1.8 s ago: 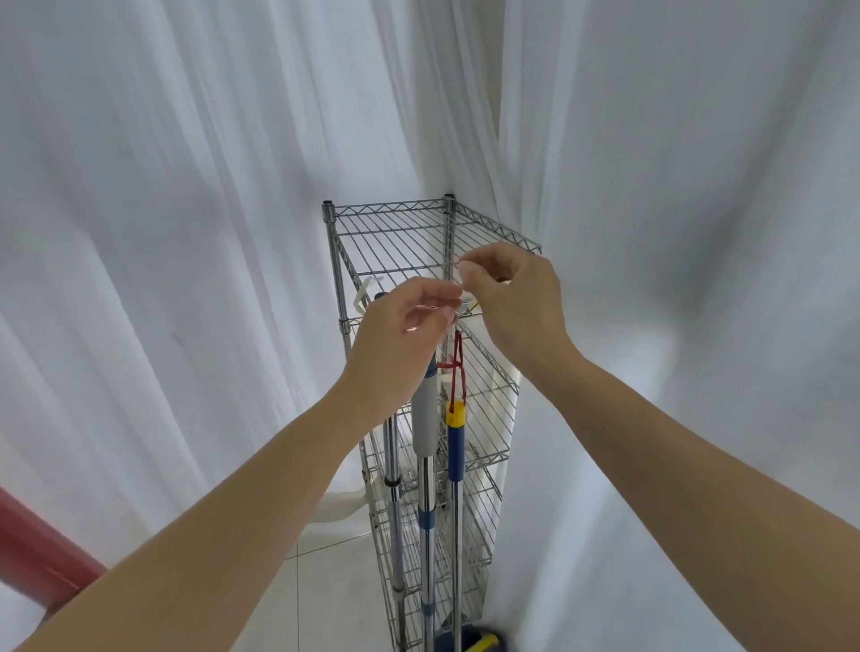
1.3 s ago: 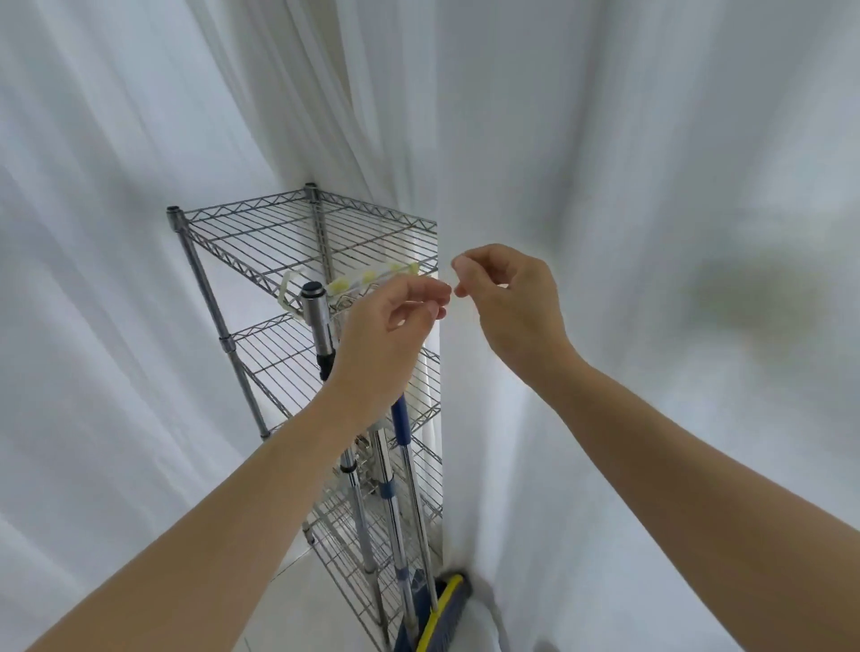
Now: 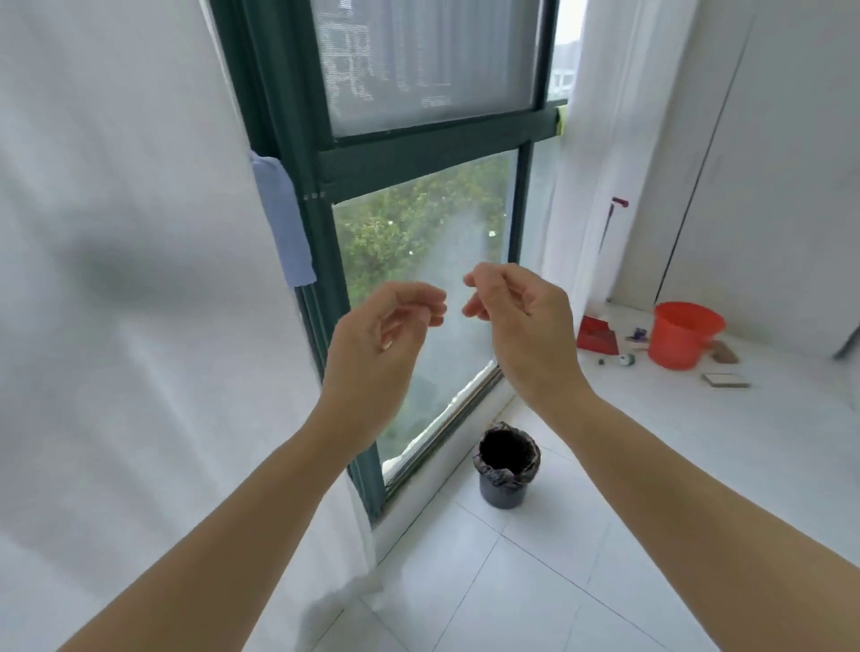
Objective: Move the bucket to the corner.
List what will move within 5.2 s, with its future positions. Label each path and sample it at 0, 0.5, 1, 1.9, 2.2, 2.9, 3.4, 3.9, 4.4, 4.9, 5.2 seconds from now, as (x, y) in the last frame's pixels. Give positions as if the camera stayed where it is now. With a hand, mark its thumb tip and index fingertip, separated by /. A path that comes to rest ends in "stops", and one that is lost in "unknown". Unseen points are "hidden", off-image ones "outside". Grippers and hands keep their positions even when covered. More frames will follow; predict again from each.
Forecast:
left hand: (423, 316)/(446, 300) (600, 251)/(614, 244) (784, 214)/(799, 207) (751, 164)/(761, 160) (746, 158)/(755, 157) (795, 147)/(804, 145) (787, 143)/(794, 141) (792, 135)/(798, 134) (818, 136)/(824, 134) (794, 138)/(798, 136) (772, 153)/(776, 152)
right hand: (480, 264)/(462, 283) (731, 245)/(693, 263) outside (813, 145)/(788, 157) (796, 142)/(775, 153) (837, 136)/(816, 150) (833, 133)/(818, 140) (827, 128)/(813, 135) (848, 127)/(836, 134) (815, 129)/(804, 137) (797, 145)/(788, 151)

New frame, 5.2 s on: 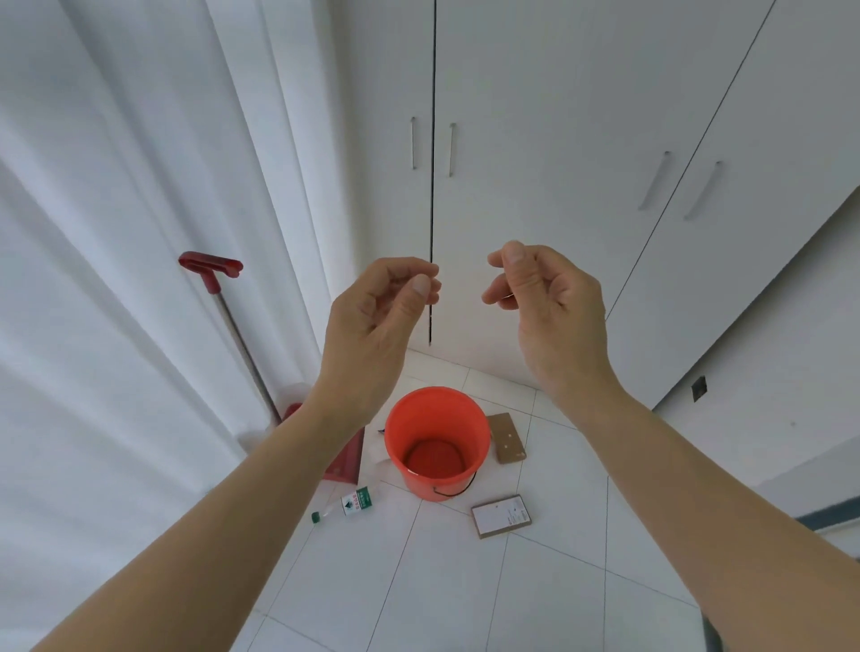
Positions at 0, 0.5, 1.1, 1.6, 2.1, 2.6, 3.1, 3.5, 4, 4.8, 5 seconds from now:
red plastic bucket: (437, 442) (437, 442) (437, 442) (437, 443) (431, 414) (416, 321) (388, 256) (339, 296) outside hidden hidden
left hand: (422, 279)/(437, 272) (444, 297)/(450, 294) (416, 408)/(416, 408) (407, 434)/(391, 431) (397, 391)/(378, 386) (365, 288)/(326, 293) (304, 198)/(243, 216) (203, 248)/(147, 296) unknown
right hand: (514, 244)/(488, 266) (497, 281)/(490, 298) (464, 399)/(467, 400) (469, 426)/(476, 410) (471, 392)/(473, 373) (464, 277)/(474, 254) (449, 180)/(478, 156) (391, 173)/(415, 145) outside/(9, 288) unknown

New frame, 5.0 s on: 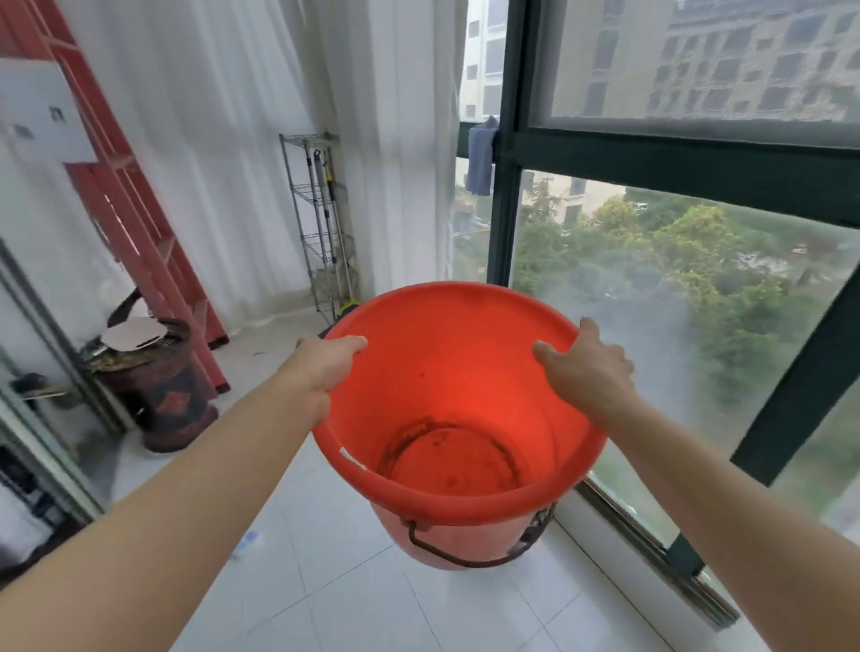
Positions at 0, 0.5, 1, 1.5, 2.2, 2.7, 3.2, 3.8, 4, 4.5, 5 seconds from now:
red plastic bucket: (457, 421) (384, 373) (301, 321) (296, 284) (282, 255) (260, 230) (263, 214) (248, 207) (240, 200) (244, 194) (245, 191)
left hand: (369, 336)/(355, 347) (291, 320)/(273, 337) (220, 279)/(209, 295) (229, 251)/(219, 265) (224, 228)/(216, 241) (212, 206)/(200, 219) (221, 195)/(211, 206) (209, 191)/(205, 201) (203, 184)/(198, 194) (211, 180)/(208, 189) (213, 179)/(207, 188)
right hand: (541, 339)/(584, 322) (439, 294)/(468, 279) (344, 259)/(370, 250) (328, 235)/(350, 231) (305, 212)/(325, 207) (287, 198)/(305, 195) (285, 187)/(301, 185) (265, 182)/(280, 181) (258, 179)/(272, 179) stops

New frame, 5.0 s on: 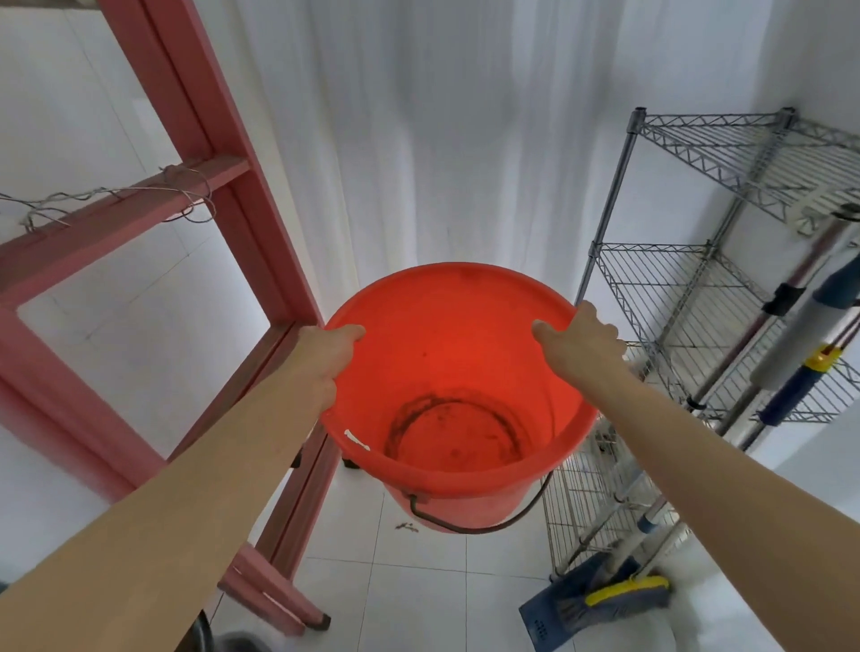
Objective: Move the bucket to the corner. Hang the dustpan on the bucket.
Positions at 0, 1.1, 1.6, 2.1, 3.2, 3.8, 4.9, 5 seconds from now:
red plastic bucket: (458, 395) (439, 332) (445, 400) (446, 423) (446, 376) (446, 376) hidden hidden
left hand: (364, 321)/(345, 332) (397, 307)/(385, 318) (415, 379)/(399, 389) (420, 409)/(409, 412) (436, 310)/(426, 307) (441, 83)/(441, 75) unknown
right hand: (537, 318)/(576, 310) (481, 311)/(503, 313) (479, 382)/(496, 384) (472, 408)/(488, 405) (465, 315)/(462, 314) (492, 76)/(480, 80) unknown

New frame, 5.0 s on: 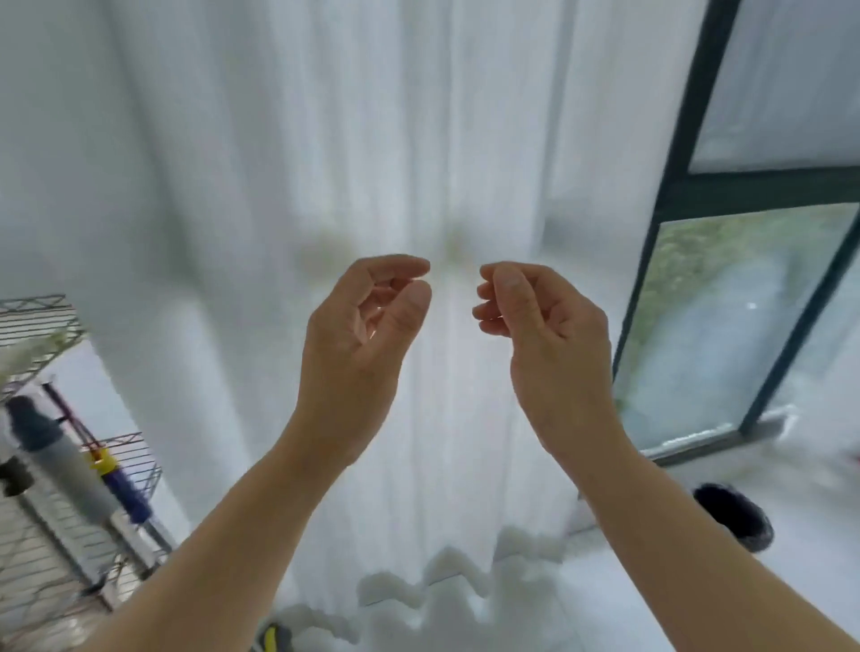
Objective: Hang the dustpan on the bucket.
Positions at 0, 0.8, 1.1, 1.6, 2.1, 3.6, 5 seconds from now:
left hand: (423, 283)/(432, 265) outside outside outside outside outside outside
right hand: (502, 266)/(478, 275) outside outside outside outside outside outside

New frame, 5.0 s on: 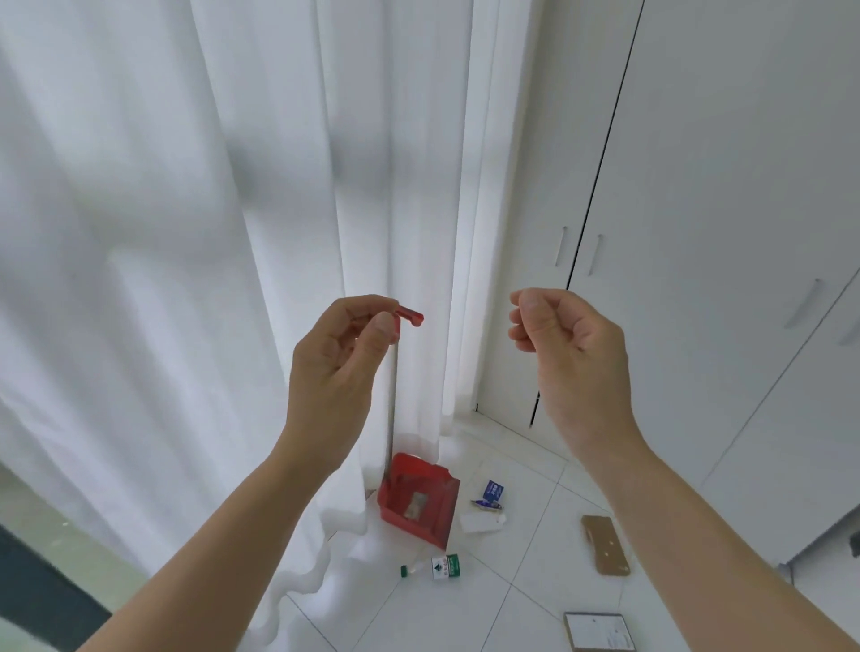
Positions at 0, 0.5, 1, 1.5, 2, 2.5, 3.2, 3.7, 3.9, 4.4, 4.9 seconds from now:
red long-handled dustpan: (418, 497) (418, 497) (418, 497) (418, 497) (420, 368) (433, 351) (482, 396) (450, 602) outside hidden hidden
left hand: (387, 317)/(407, 308) (420, 259)/(428, 255) (419, 295)/(423, 290) (408, 332)/(398, 328) (395, 328)/(396, 327) (397, 302)/(400, 299) (377, 314)/(391, 295) (152, 565)/(166, 529) outside unknown
right hand: (528, 296)/(510, 306) (492, 236)/(484, 238) (454, 261)/(451, 259) (417, 302)/(413, 294) (404, 312)/(397, 312) (409, 284)/(399, 284) (399, 279)/(382, 277) (155, 511)/(114, 514) outside unknown

